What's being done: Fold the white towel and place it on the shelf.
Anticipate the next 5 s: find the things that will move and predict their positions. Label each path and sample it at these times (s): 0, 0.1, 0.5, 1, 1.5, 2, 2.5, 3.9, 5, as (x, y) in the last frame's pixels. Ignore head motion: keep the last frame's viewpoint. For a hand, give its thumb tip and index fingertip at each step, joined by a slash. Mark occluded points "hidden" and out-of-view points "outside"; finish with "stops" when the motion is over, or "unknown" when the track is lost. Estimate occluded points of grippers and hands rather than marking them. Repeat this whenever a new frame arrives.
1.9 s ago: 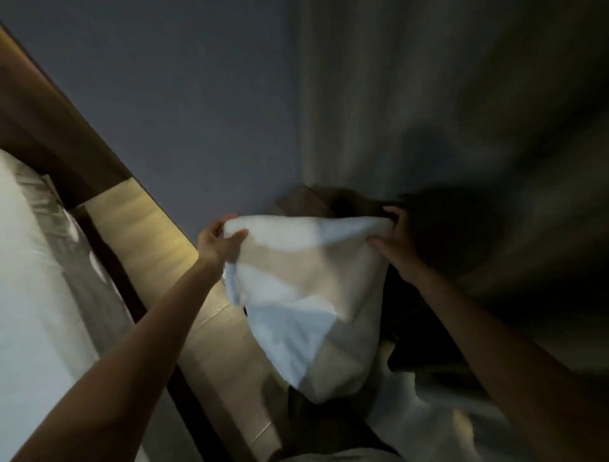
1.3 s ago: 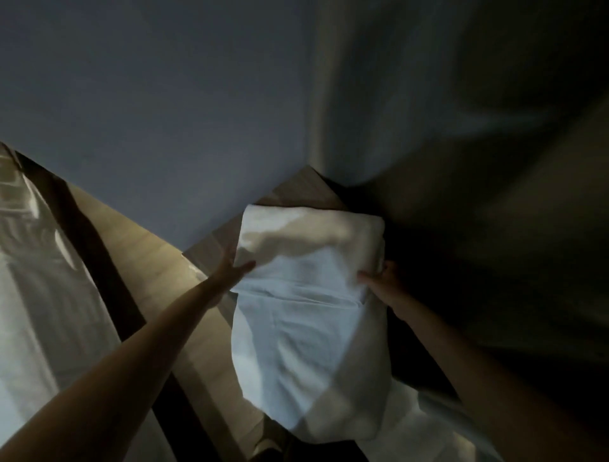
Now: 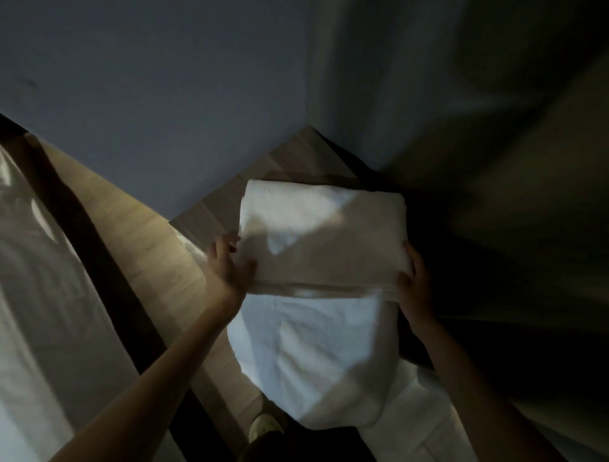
white towel: (319, 291) (321, 296) (323, 293) (323, 290) (317, 296) (324, 240) (324, 272) (322, 296) outside
left hand: (250, 261)/(237, 243) (254, 271)/(243, 247) (327, 231)/(329, 202) (292, 227)/(292, 204) (284, 225)/(293, 185) (279, 164)/(280, 133) (262, 255)/(271, 230) (286, 280)/(253, 244) outside
right hand: (399, 273)/(406, 244) (396, 281)/(401, 250) (347, 230)/(350, 200) (345, 238)/(352, 207) (350, 234)/(359, 196) (387, 158)/(382, 146) (371, 311)/(369, 254) (353, 289)/(404, 257) (54, 441)/(120, 294)

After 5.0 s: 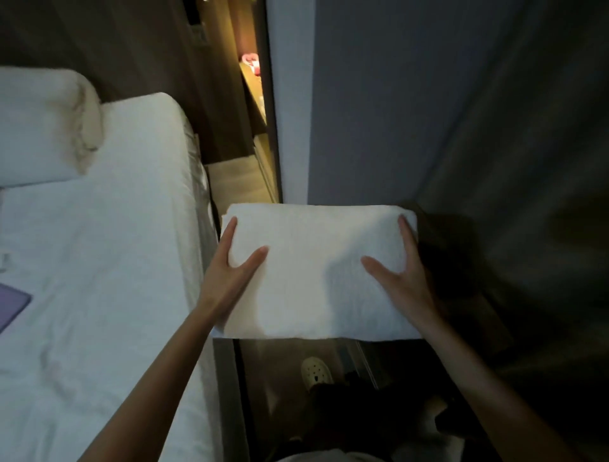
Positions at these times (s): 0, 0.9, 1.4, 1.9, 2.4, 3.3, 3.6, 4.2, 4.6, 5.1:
white towel: (319, 271) (178, 97) (170, 36) (199, 29) (227, 33) (247, 71) (265, 83) (258, 82) (258, 81) (259, 72)
left hand: (263, 250)/(232, 215) (134, 105)/(107, 98) (141, 33)/(129, 32) (178, 25)/(169, 20) (222, 23)/(223, 17) (256, 53)/(265, 41) (286, 66)/(296, 61) (257, 84)/(262, 72) (258, 86)/(262, 78) (264, 60)/(270, 48)
right hand: (363, 255)/(403, 214) (215, 94)/(231, 66) (203, 39)/(224, 25) (227, 32)/(247, 24) (253, 43)/(262, 67) (255, 76)/(274, 81) (261, 87)/(278, 93) (271, 89)/(285, 97) (266, 77)/(295, 83) (271, 72)/(291, 82)

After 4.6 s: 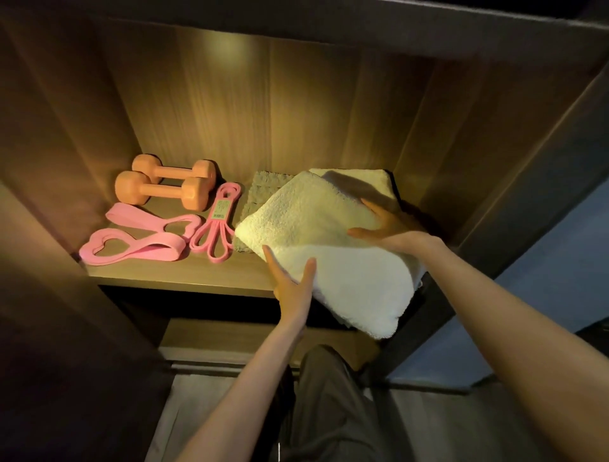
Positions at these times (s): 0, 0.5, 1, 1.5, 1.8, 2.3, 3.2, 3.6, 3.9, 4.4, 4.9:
white towel: (328, 250) (330, 232) (360, 201) (360, 202) (360, 213) (358, 211) (365, 204) (364, 208) (362, 207) stops
left hand: (316, 259)/(268, 244) (304, 206)/(259, 180) (335, 183)/(325, 174) (312, 190)/(306, 196) (316, 208)/(311, 207) (329, 223)/(334, 208) (352, 266)/(353, 237) (339, 279)/(348, 246) (348, 251)/(348, 220) (350, 237)/(351, 212) (351, 184)/(349, 161)
right hand: (348, 227)/(362, 200) (368, 210)/(393, 199) (402, 226)/(407, 237) (392, 206)/(422, 228) (397, 230)/(402, 244) (382, 241)/(379, 241) (364, 265)/(372, 238) (378, 285)/(378, 247) (374, 258)/(379, 231) (371, 242)/(381, 216) (382, 184)/(384, 168)

